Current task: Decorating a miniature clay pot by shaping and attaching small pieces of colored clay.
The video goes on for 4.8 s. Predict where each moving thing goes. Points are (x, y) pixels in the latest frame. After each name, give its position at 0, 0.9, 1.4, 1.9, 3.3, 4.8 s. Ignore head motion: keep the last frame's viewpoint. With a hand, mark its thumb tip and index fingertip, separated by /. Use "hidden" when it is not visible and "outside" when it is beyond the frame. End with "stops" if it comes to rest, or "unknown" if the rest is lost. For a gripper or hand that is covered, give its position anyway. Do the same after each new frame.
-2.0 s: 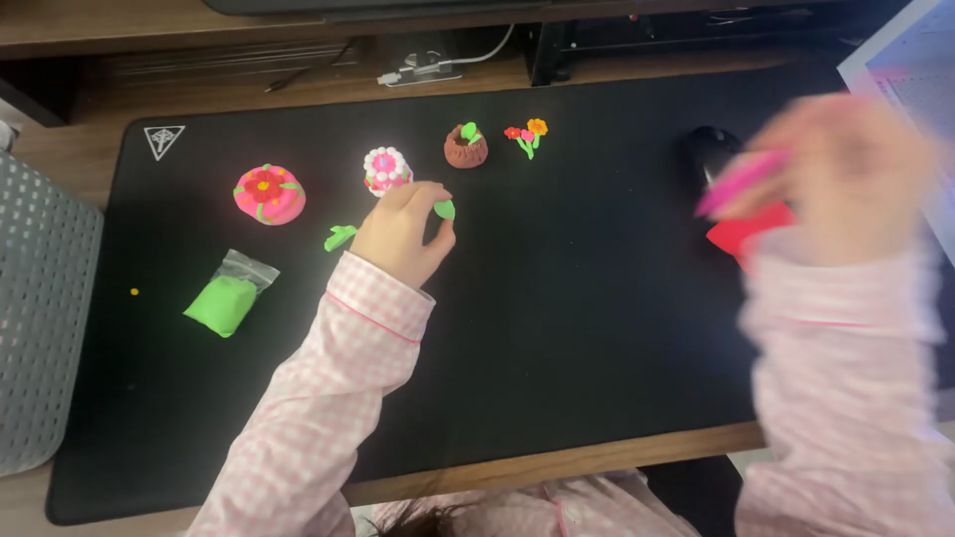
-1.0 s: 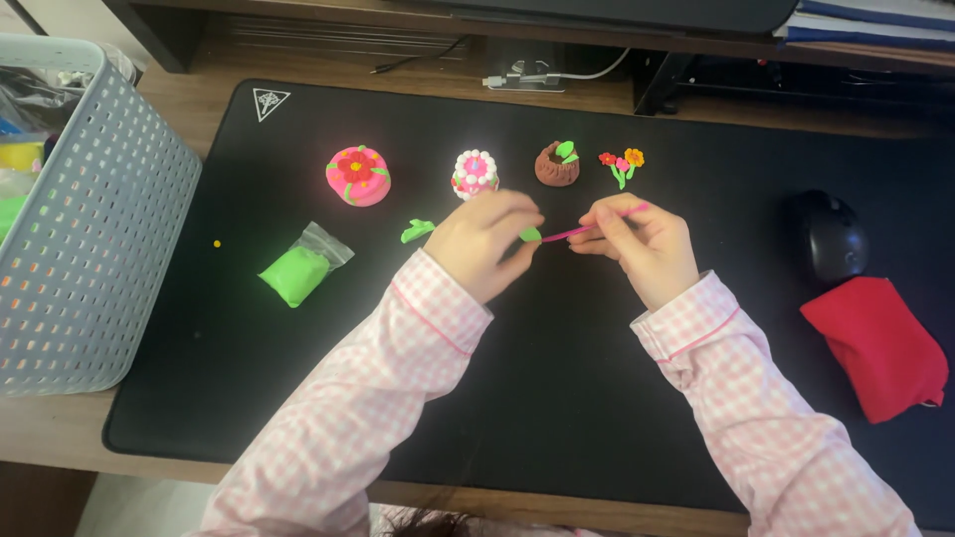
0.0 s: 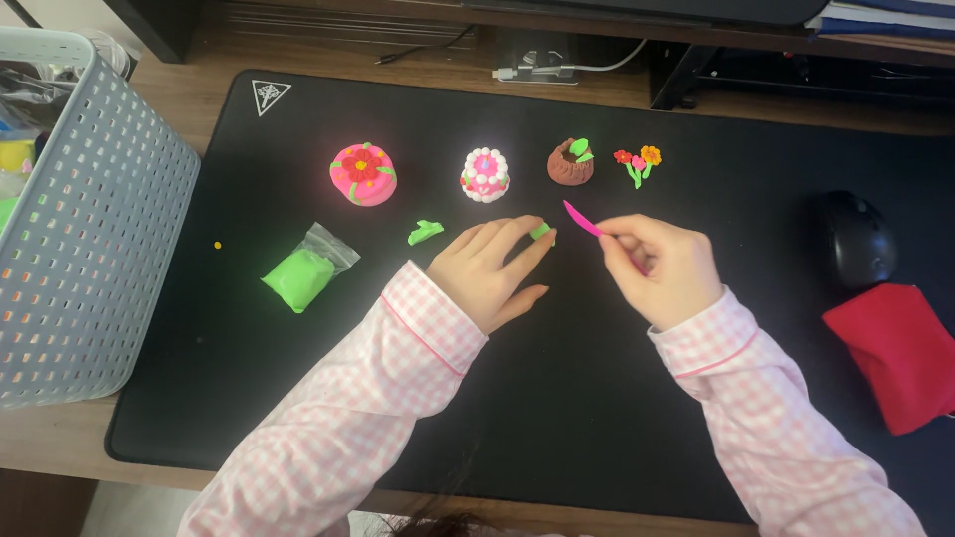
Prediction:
pink plastic sculpting knife: (609, 239) (588, 234) (586, 234) (584, 234) (591, 245) (593, 253)
right hand: (607, 241)/(599, 233) (581, 233)/(576, 232) (583, 234)/(576, 236) (583, 233)/(578, 234) (588, 243)/(582, 245) (587, 250)/(584, 254)

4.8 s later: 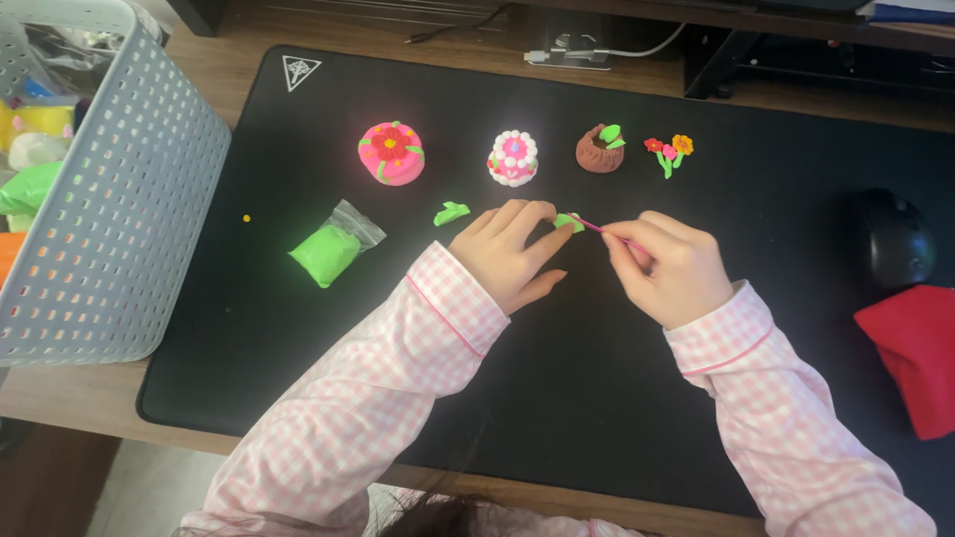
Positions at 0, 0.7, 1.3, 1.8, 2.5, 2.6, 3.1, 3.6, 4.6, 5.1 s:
pink plastic sculpting knife: (616, 237) (620, 232) (629, 230) (644, 226) (612, 244) (610, 243) (607, 248) stops
left hand: (559, 269)/(565, 231) (557, 266)/(564, 231) (582, 247)/(562, 211) (571, 246)/(566, 201) (556, 236)/(560, 217) (557, 236)/(558, 219) (557, 234)/(555, 220) (558, 233)/(558, 220) (555, 237)/(556, 229) (555, 239)/(557, 233)
right hand: (611, 234)/(607, 238) (617, 231)/(613, 233) (625, 225)/(619, 227) (636, 219)/(635, 216) (610, 242)/(604, 244) (609, 243)/(604, 245) (607, 247)/(601, 248) stops

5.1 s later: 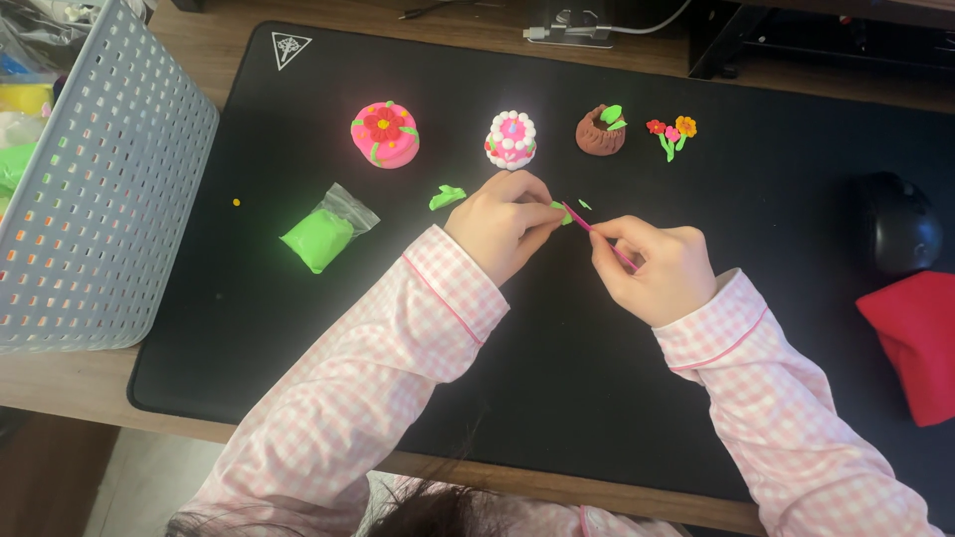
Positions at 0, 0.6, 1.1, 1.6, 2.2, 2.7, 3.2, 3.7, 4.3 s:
pink plastic sculpting knife: (600, 237) (599, 241) (601, 232) (607, 208) (607, 219) (594, 232) (597, 230) (601, 228) (592, 233)
left hand: (553, 223)/(556, 217) (554, 225)/(557, 218) (551, 224)/(556, 220) (547, 228)/(551, 220) (545, 223)/(550, 214) (546, 220)/(549, 205) (546, 218)/(542, 198) (551, 229)/(549, 203) (544, 239)/(549, 219)
right hand: (602, 237)/(598, 238) (598, 240)/(594, 243) (606, 233)/(603, 234) (608, 204)/(607, 198) (599, 215)/(600, 218) (594, 228)/(589, 233) (595, 228)/(590, 231) (598, 224)/(595, 225) (594, 229)/(588, 233)

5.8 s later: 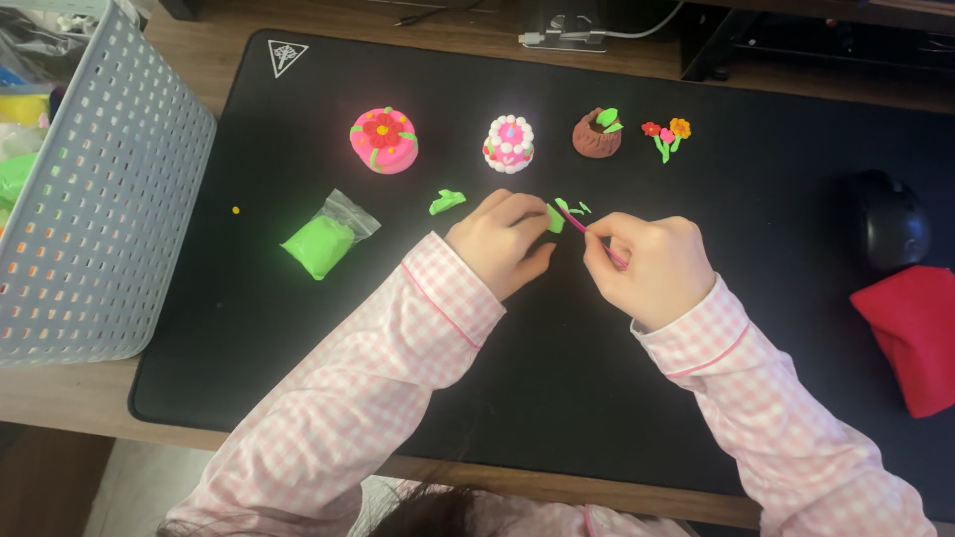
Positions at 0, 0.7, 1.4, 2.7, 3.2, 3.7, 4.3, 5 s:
pink plastic sculpting knife: (591, 236) (608, 238) (584, 246) (594, 242) (610, 232) (629, 242) (609, 251) (609, 251)
left hand: (547, 248)/(545, 225) (559, 242)/(563, 207) (552, 234)/(547, 210) (549, 241)/(545, 217) (544, 241)/(533, 216) (553, 232)/(554, 221) (548, 240)/(561, 201) (545, 240)/(550, 225)
right hand: (599, 237)/(593, 239) (617, 234)/(610, 234) (593, 238)/(590, 242) (604, 235)/(598, 239) (619, 229)/(610, 226) (631, 217)/(621, 224) (570, 240)/(571, 228) (569, 237)/(564, 222)

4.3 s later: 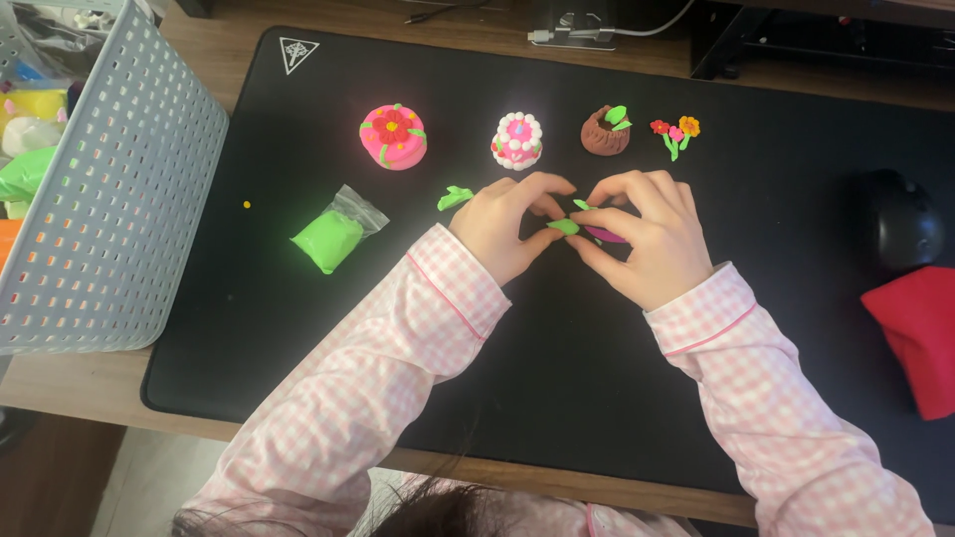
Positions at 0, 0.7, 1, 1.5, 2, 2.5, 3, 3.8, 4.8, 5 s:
green clay leaf: (564, 227) (561, 228) (570, 213) (587, 203) (585, 218) (628, 87) (611, 109) (602, 114) stops
left hand: (554, 236)/(568, 197) (552, 236)/(557, 221) (569, 236)/(567, 184) (572, 206)/(567, 183) (586, 224)/(578, 199) (593, 185)/(591, 175) (591, 138)/(574, 113) (611, 146)/(569, 121) (619, 140)/(582, 136) (621, 141)/(580, 132)
right hand: (577, 236)/(578, 224) (576, 233)/(571, 217) (584, 221)/(586, 217) (585, 211)/(588, 189) (587, 213)/(584, 222) (632, 82)/(628, 71) (607, 103)/(600, 94) (602, 112)/(587, 98) (604, 125)/(607, 126) (602, 122)/(605, 124)

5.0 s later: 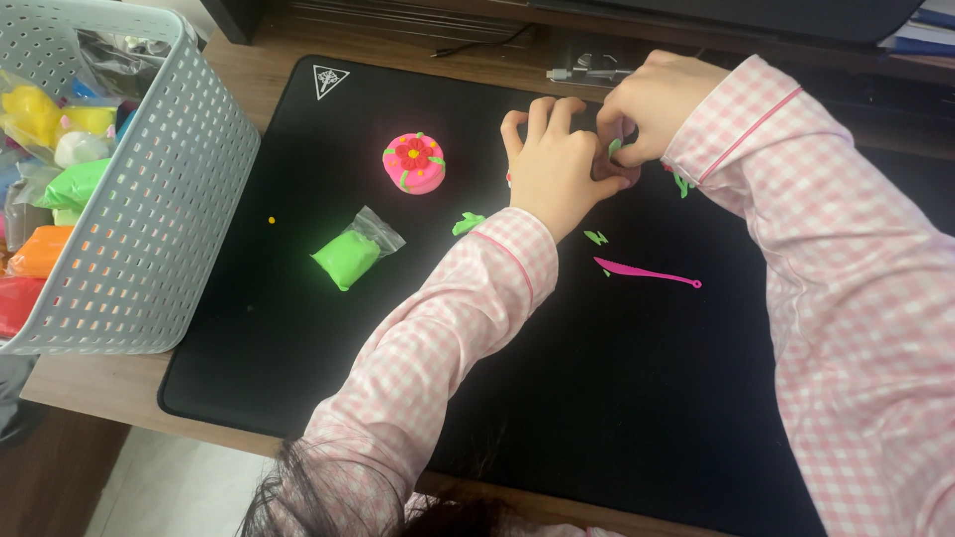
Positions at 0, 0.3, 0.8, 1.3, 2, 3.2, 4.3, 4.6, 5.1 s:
left hand: (634, 175)/(595, 165) (635, 173)/(595, 167) (635, 175)/(596, 165) (634, 173)/(596, 168) (624, 189)/(613, 138) (608, 140)/(613, 147) (609, 146)/(616, 142) (601, 140)/(606, 131) (602, 143)/(607, 143)
right hand: (617, 156)/(619, 158) (619, 155)/(617, 161) (611, 145)/(605, 151) (606, 131)/(590, 128) (659, 137)/(643, 138) (663, 219)/(662, 227) (667, 217)/(666, 223) (668, 166)/(666, 169) (642, 144)/(641, 142)

